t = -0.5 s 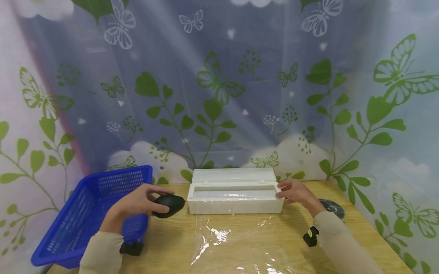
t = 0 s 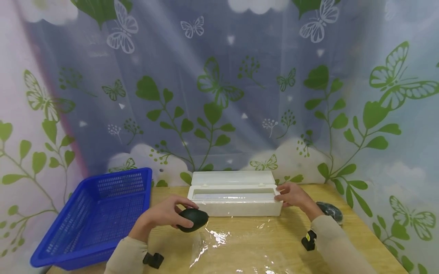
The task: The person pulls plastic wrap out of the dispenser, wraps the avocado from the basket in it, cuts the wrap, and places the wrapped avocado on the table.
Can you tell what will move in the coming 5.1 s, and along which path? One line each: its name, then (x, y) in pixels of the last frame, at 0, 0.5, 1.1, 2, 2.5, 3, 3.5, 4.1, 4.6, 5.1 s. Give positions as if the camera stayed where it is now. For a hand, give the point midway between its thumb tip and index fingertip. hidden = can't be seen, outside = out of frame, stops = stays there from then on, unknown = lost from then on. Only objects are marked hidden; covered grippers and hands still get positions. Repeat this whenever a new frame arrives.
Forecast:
dark green avocado: (192, 220) (215, 233) (235, 248) (240, 255) (238, 256) (238, 256) (237, 251) stops
left hand: (196, 213) (218, 225) (236, 241) (242, 247) (239, 249) (238, 247) (236, 244) (230, 241) (219, 265) (222, 261)
right hand: (274, 191) (274, 191) (273, 191) (273, 191) (273, 190) (273, 190) (268, 189) (257, 216) (258, 254) (254, 257)

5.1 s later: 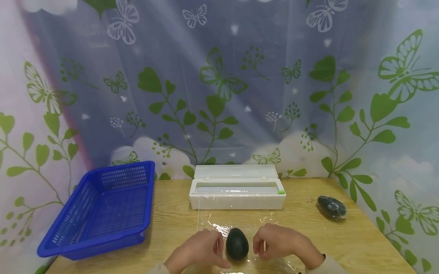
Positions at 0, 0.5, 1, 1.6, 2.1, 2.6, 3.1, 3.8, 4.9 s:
left hand: (225, 254) (234, 240) (233, 234) (230, 235) (225, 240) (222, 272) (221, 256) (223, 245) (230, 225)
right hand: (257, 251) (253, 236) (251, 239) (251, 239) (253, 236) (255, 241) (253, 253) (255, 245) (255, 230)

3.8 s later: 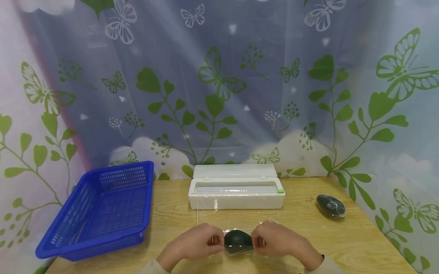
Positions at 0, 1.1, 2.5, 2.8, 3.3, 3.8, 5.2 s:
dark green avocado: (238, 241) (238, 239) (238, 241) (237, 239) (238, 237) (237, 236) (236, 233)
left hand: (223, 244) (230, 225) (233, 229) (233, 228) (234, 224) (231, 219) (231, 223)
right hand: (255, 245) (254, 229) (250, 226) (242, 231) (240, 231) (239, 230) (237, 225)

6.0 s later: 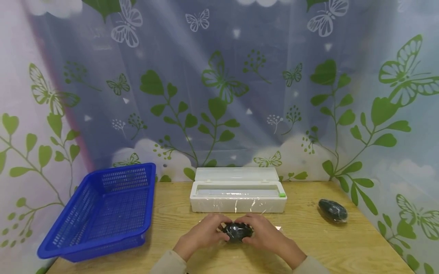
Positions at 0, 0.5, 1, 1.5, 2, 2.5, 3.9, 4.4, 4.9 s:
dark green avocado: (237, 232) (237, 230) (237, 231) (237, 230) (237, 227) (237, 221) stops
clear plastic wrap sheet: (237, 219) (237, 218) (228, 222) (238, 218) stops
left hand: (231, 226) (226, 220) (207, 226) (232, 223) (234, 222) (236, 217) stops
right hand: (238, 226) (239, 225) (239, 225) (240, 224) (239, 220) (238, 217) stops

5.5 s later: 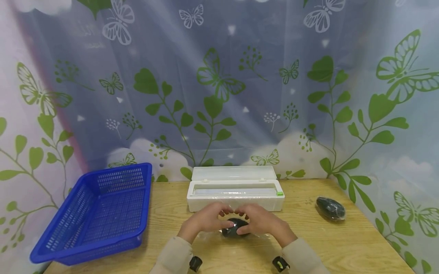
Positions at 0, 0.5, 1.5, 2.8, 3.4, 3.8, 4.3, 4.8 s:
dark green avocado: (235, 228) (235, 231) (237, 236) (240, 244) stops
clear plastic wrap sheet: (235, 218) (235, 220) (236, 223) (245, 226) stops
left hand: (233, 215) (234, 218) (236, 223) (242, 230) (238, 223) (238, 222) (237, 220) (239, 218)
right hand: (235, 218) (236, 225) (239, 217) (257, 201) (274, 187) stops

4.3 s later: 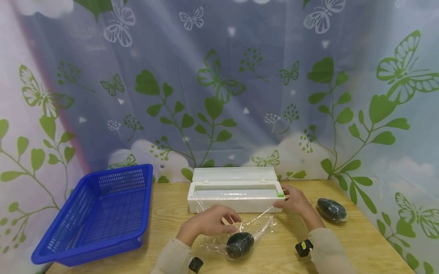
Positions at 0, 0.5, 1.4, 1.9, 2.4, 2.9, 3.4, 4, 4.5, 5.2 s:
left hand: (238, 221) (239, 219) (273, 195) (274, 197) (273, 198) (276, 199) (273, 198) (271, 197) (260, 198) (253, 199)

